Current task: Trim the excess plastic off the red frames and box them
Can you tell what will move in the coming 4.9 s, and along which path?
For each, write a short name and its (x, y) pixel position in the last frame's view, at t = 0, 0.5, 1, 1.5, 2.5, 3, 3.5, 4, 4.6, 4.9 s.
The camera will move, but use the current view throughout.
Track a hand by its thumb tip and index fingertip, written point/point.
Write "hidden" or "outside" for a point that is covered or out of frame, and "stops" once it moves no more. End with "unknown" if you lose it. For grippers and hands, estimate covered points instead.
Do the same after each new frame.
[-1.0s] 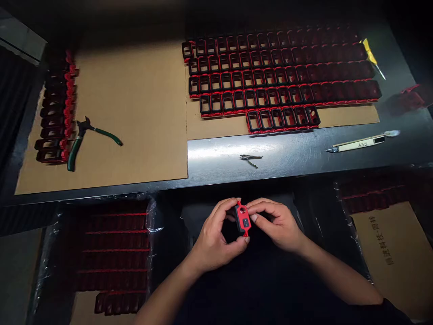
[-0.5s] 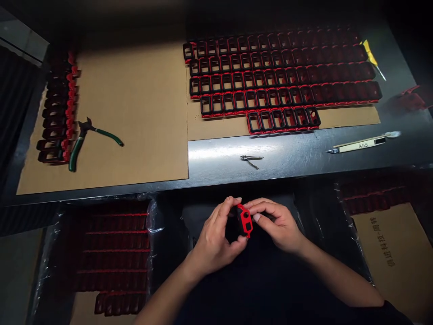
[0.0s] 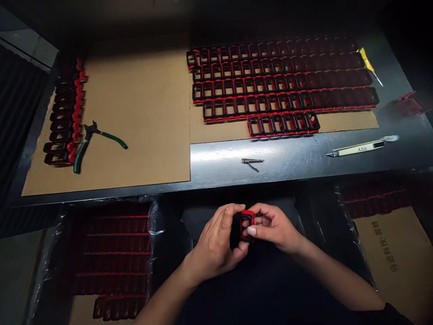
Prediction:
red and black plastic frame: (247, 225) (247, 226) (241, 219) (228, 220) (243, 233) (244, 232) (243, 233) (242, 232) (220, 233) (221, 235)
metal nail clipper: (252, 162) (252, 162) (252, 162) (254, 161) (262, 237) (261, 237) (260, 238) (257, 241) (245, 200) (254, 164)
left hand: (242, 237)/(232, 207) (244, 242)/(226, 198) (249, 242)/(242, 203) (234, 233)/(221, 200) (251, 258)/(243, 210) (251, 258)/(243, 211) (250, 260)/(245, 213) (249, 256)/(241, 209) (231, 256)/(210, 218) (234, 257)/(209, 220)
right hand: (246, 232)/(244, 222) (255, 227)/(246, 220) (243, 229)/(240, 233) (254, 164)/(257, 158) (256, 250)/(255, 246) (257, 251)/(255, 247) (255, 251)/(252, 249) (256, 250)/(251, 252) (249, 208)/(251, 207) (253, 169)/(257, 168)

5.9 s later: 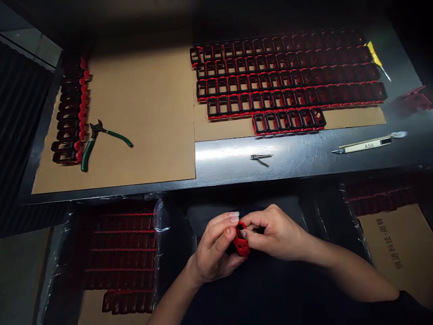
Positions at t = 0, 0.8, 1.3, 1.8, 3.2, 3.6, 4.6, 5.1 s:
red and black plastic frame: (242, 239) (243, 244) (245, 246) (246, 246) (247, 249) (248, 249) (248, 248) (232, 232)
left hand: (245, 247)/(235, 230) (246, 251)/(238, 232) (247, 252)/(241, 234) (248, 253)/(244, 234) (248, 256)/(244, 235) (249, 257)/(247, 236) (250, 257)/(247, 233) (240, 260)/(224, 210)
right hand: (244, 235)/(241, 244) (245, 238)/(243, 246) (251, 238)/(259, 249) (252, 239)/(264, 249) (254, 244)/(261, 254) (255, 242)/(260, 253) (256, 240)/(258, 252) (252, 217)/(245, 220)

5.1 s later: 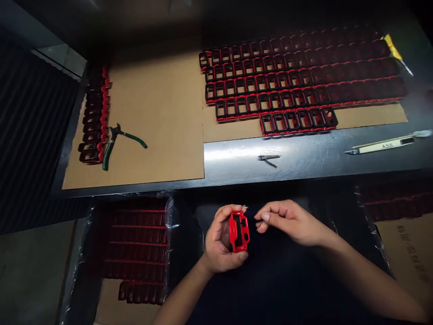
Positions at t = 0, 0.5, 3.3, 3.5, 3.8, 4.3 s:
red and black plastic frame: (239, 231) (236, 224) hidden hidden hidden (118, 291)
red and black plastic frame: (329, 117) (329, 117) (324, 118) (333, 128) (267, 194) (263, 216)
red and black plastic frame: (316, 118) (316, 118) (311, 120) (324, 128) (256, 194) (243, 225)
left hand: (246, 259)/(231, 210) (252, 249)/(234, 203) unknown
right hand: (259, 217)/(252, 220) (250, 238)/(247, 229) (320, 130)/(312, 121) (334, 142)/(324, 139) (271, 218)/(263, 215) (271, 209)/(259, 205)

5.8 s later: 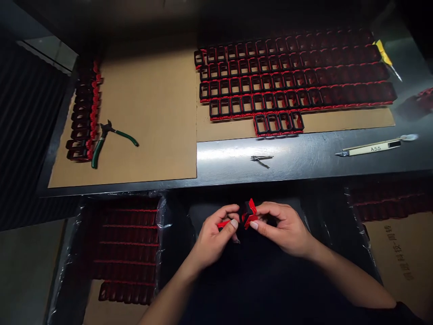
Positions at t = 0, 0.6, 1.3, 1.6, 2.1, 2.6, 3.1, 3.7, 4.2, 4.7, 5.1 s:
metal nail clipper: (260, 160) (260, 160) (260, 160) (260, 160) (260, 160) (260, 160) (260, 160) (260, 160) (270, 187) (267, 233) (266, 232)
red and black plastic frame: (249, 214) (248, 221) (247, 221) (249, 223) (251, 229) (253, 229) (253, 215) (239, 214) (242, 228) (250, 230) (249, 229)
red and black plastic frame: (225, 225) (232, 232) (232, 232) (234, 233) (233, 240) (236, 238) (229, 223) (227, 225) (226, 236) (231, 237) (230, 236)
left hand: (238, 219)/(240, 209) (254, 237)/(242, 202) (240, 231)/(240, 203) (242, 231)/(242, 202) (244, 238)/(239, 209) (247, 242)/(241, 204) (245, 225)/(243, 209) (243, 228)/(233, 196) (247, 242)/(236, 207) (254, 247)/(246, 212) (254, 246)/(245, 211)
right hand: (251, 223)/(246, 219) (254, 222)/(245, 224) (256, 215)/(248, 210) (254, 216)/(247, 219) (257, 227)/(256, 225) (261, 225)/(252, 217) (258, 226)/(258, 214) (258, 210)/(245, 211) (272, 192)/(267, 183) (263, 246)/(261, 245) (262, 246)/(261, 245)

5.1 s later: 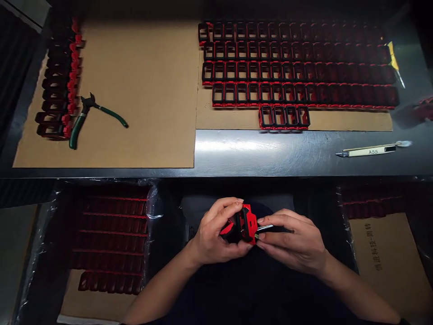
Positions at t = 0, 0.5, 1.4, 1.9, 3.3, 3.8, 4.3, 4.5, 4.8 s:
metal nail clipper: (266, 227) (265, 227) (261, 229) (265, 166) (264, 155) stops
red and black plastic frame: (248, 224) (248, 225) (243, 227) (224, 225) (231, 219) (234, 217) (238, 216) stops
red and black plastic frame: (229, 230) (229, 230) (225, 230) (209, 232) (218, 227) (221, 226) (224, 224) stops
left hand: (252, 240)/(246, 205) (252, 242)/(246, 206) (248, 241)/(239, 203) (235, 244)/(217, 206) (241, 237)/(226, 200) (241, 238)/(227, 199) (244, 235)/(231, 197) (245, 234)/(233, 196) (246, 236)/(236, 198)
right hand: (261, 241)/(259, 239) (260, 241)/(257, 238) (260, 239)/(256, 240) (266, 171)/(268, 174) (240, 238)/(236, 213) (241, 237)/(237, 207) (251, 223)/(238, 212) (249, 221)/(239, 214) (246, 219)/(239, 215)

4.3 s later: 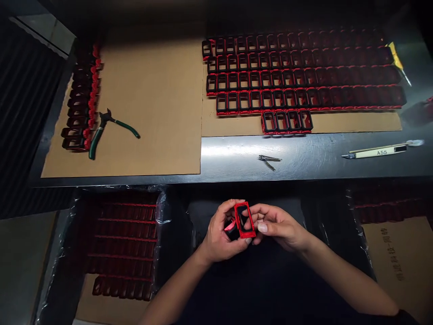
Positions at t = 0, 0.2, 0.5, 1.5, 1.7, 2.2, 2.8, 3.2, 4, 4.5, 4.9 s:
red and black plastic frame: (244, 220) (246, 220) (247, 220) (249, 222) (250, 221) (403, 220) (390, 233) (373, 233) stops
red and black plastic frame: (231, 228) (232, 228) (234, 229) (235, 230) (235, 230) (238, 213) (251, 203) (254, 202) (244, 214) (248, 214) (249, 216)
left hand: (251, 239)/(237, 202) (252, 239)/(239, 201) (253, 241)/(242, 202) (253, 238)/(244, 204) (254, 235)/(247, 202) (248, 213)/(246, 194) (263, 202)/(259, 197) (243, 209)/(251, 201) (246, 228)/(248, 224) (247, 229)/(243, 213) (245, 231)/(243, 197)
right hand: (257, 227)/(244, 217) (256, 226)/(245, 218) (252, 223)/(246, 220) (256, 222)/(245, 219) (256, 224)/(246, 217) (388, 212)/(389, 213) (372, 227)/(369, 218) (255, 197)/(248, 191) (257, 224)/(246, 214) (258, 211)/(246, 214) (252, 221)/(246, 217)

